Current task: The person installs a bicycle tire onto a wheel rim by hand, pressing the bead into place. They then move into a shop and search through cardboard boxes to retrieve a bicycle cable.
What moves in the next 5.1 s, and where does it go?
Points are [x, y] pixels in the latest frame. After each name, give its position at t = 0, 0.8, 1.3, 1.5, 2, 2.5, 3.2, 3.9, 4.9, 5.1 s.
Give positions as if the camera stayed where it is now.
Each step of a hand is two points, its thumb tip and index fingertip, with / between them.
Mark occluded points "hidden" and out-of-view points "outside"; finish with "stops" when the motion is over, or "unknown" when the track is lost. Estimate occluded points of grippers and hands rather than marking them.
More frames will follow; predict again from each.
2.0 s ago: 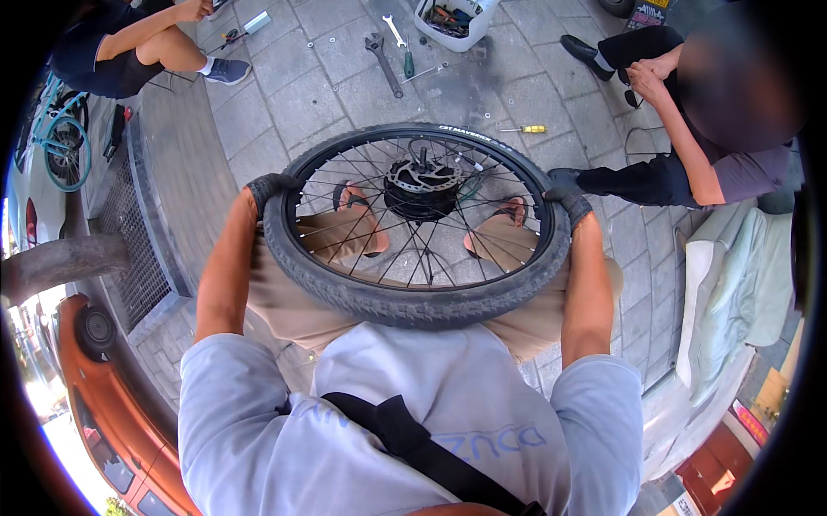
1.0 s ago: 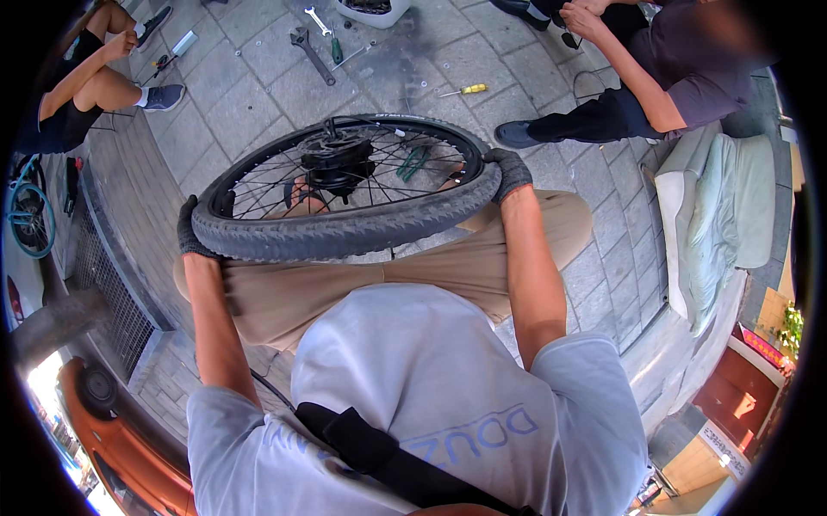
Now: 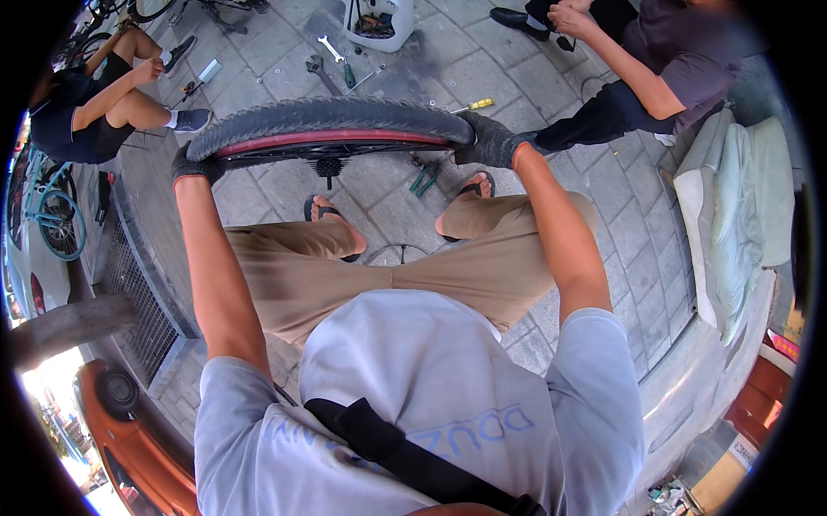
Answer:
bicycle wheel with hub motor and black tire: [329, 142] [318, 126] [319, 128] [323, 125] [315, 129] [325, 128] [328, 124] [327, 131] [345, 209] [347, 211]
left hand: [223, 156]/[216, 149] [180, 113]/[197, 106] [200, 111]/[214, 102] [214, 108]/[223, 99] [217, 97]/[230, 93] [229, 77]/[243, 83] [247, 58]/[244, 97] [249, 78]/[255, 91] [262, 223]/[272, 226] [265, 239]/[272, 240]
right hand: [457, 159]/[450, 120] [428, 129]/[435, 104] [418, 124]/[424, 95] [406, 121]/[410, 88] [392, 115]/[404, 79] [367, 100]/[384, 61] [323, 74]/[332, 37] [327, 88]/[339, 43] [293, 259]/[291, 241] [300, 274]/[299, 260]

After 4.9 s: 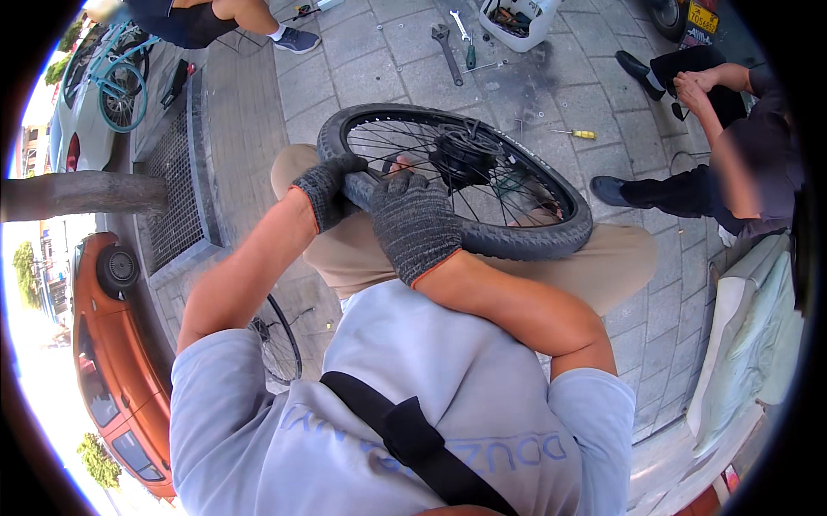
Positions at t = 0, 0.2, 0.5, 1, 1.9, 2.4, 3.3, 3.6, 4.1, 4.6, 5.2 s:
bicycle wheel with hub motor and black tire: [456, 178] [456, 180] [459, 172] [463, 177] [457, 182] [456, 170] [448, 159] [445, 163] [448, 155] [447, 146] outside
left hand: [366, 156]/[372, 163] [362, 172]/[367, 177] [366, 148]/[370, 151] [366, 157]/[371, 158] [365, 159]/[370, 160] [358, 129]/[363, 134] [348, 96]/[348, 102] [341, 100]/[343, 108] [345, 86]/[347, 91] [333, 83]/[332, 87] outside
right hand: [389, 203]/[393, 185] [387, 220]/[392, 206] [474, 224]/[486, 199] [572, 227]/[557, 231] [569, 236]/[559, 235] [565, 223]/[554, 223] [558, 202]/[549, 202] [556, 203]/[551, 200] [555, 191]/[545, 198] [562, 170]/[558, 178] [703, 128]/[700, 115]

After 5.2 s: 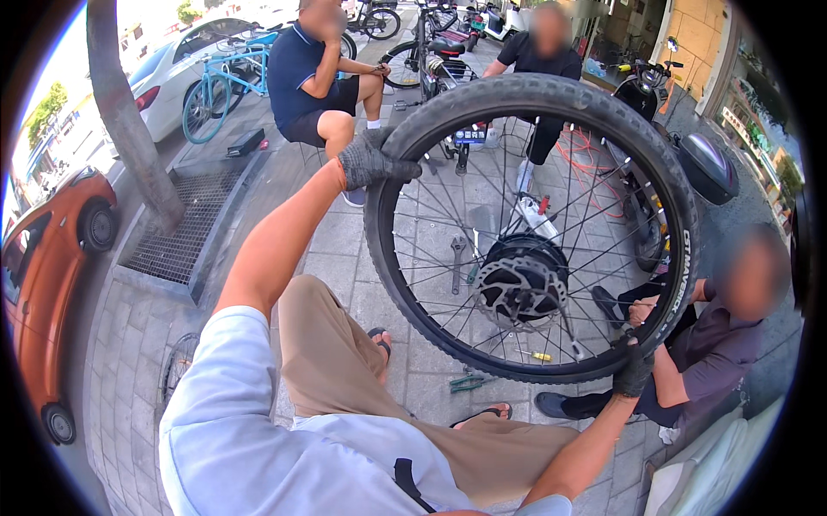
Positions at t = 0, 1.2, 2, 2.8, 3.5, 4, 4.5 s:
bicycle wheel with hub motor and black tire: [530, 235] [462, 291] [462, 297] [467, 296] [464, 298] [469, 299] [476, 300]
left hand: [414, 174]/[410, 153] [403, 245]/[409, 222] [400, 242]/[416, 226] [402, 239]/[422, 220] [416, 244]/[436, 225] [431, 248]/[449, 230] [441, 252]/[463, 232]
right hand: [634, 336]/[636, 327] [543, 365]/[547, 356] [544, 355]/[553, 344] [542, 344]/[555, 332] [541, 329]/[560, 311] [541, 319]/[558, 301] [533, 303]/[550, 296]

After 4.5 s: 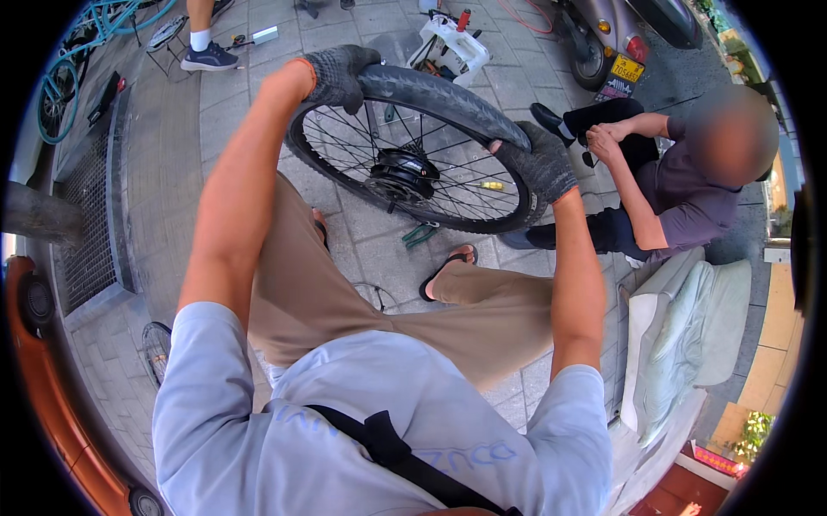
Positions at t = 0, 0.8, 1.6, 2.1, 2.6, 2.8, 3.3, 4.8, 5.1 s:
bicycle wheel with hub motor and black tire: [413, 155] [423, 154] [423, 161] [429, 170] [430, 171] [429, 174] [427, 178] [437, 174] [433, 168]
left hand: [351, 106]/[373, 72] [391, 112]/[414, 86] [399, 119]/[425, 95] [396, 123]/[391, 95] [397, 137]/[397, 111] [396, 140]/[397, 112] [396, 148]/[400, 114] [369, 135]/[357, 98] [326, 136]/[320, 106]
right hand: [491, 148]/[507, 134] [472, 134]/[497, 110] [446, 125]/[476, 111] [481, 142]/[505, 126] [462, 141]/[489, 128] [463, 143]/[492, 134] [445, 147]/[470, 122] [459, 133]/[474, 92] [512, 161]/[531, 132]

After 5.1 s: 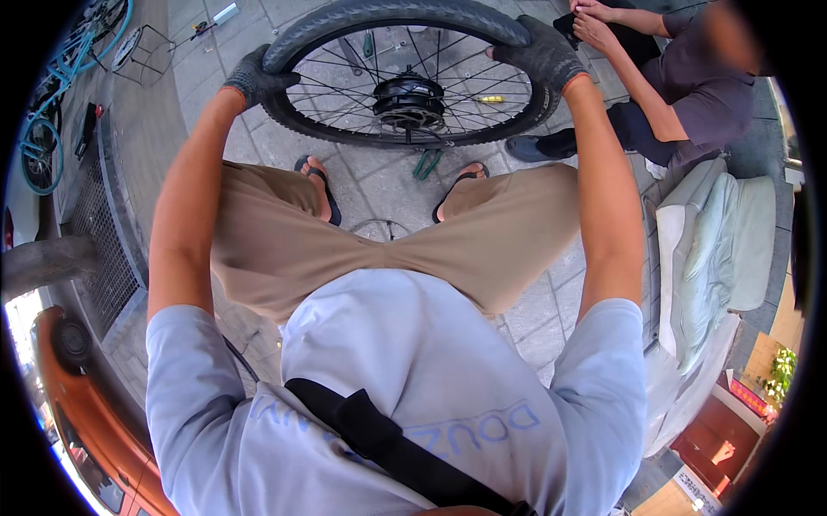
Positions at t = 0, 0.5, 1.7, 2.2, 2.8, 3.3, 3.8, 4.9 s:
bicycle wheel with hub motor and black tire: [410, 80] [349, 79] [371, 69] [342, 66] hidden hidden hidden hidden
left hand: [295, 78]/[284, 54] [239, 65]/[209, 63] [288, 94]/[280, 90] [163, 312]/[177, 317] [91, 184]/[100, 195] [92, 91]/[97, 101] unknown
right hand: [493, 56]/[509, 26] [392, 36]/[410, 9] [467, 100]/[485, 95] [410, 18]/[441, 31] outside unknown

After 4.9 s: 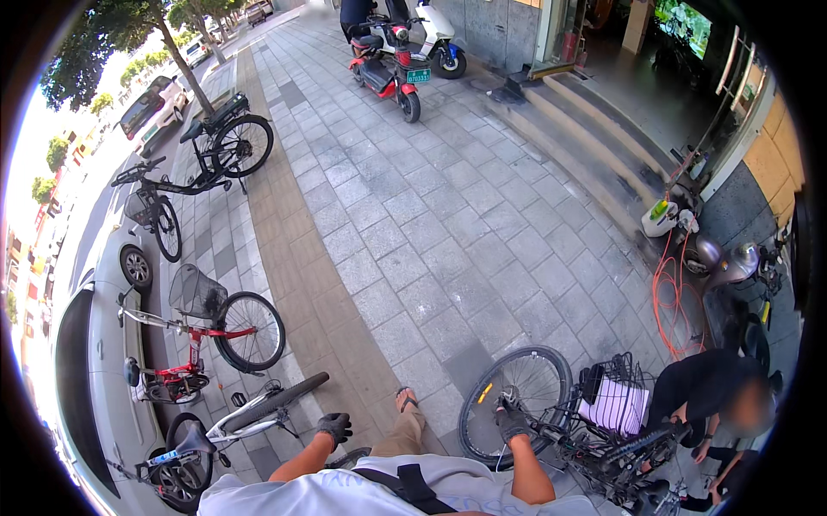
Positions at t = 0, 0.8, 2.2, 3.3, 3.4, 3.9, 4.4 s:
left hand: [349, 415]/[349, 417] [389, 284]/[385, 292] [550, 98]/[549, 100] [630, 67]/[628, 67] [635, 69]/[632, 68] [666, 76]/[664, 76] [705, 99]/[704, 100]
right hand: [502, 411]/[499, 423] [529, 343]/[528, 355] [625, 141]/[624, 143] [678, 117]/[675, 117] [686, 112]/[682, 111] [704, 127]/[703, 125] [708, 123]/[705, 122]

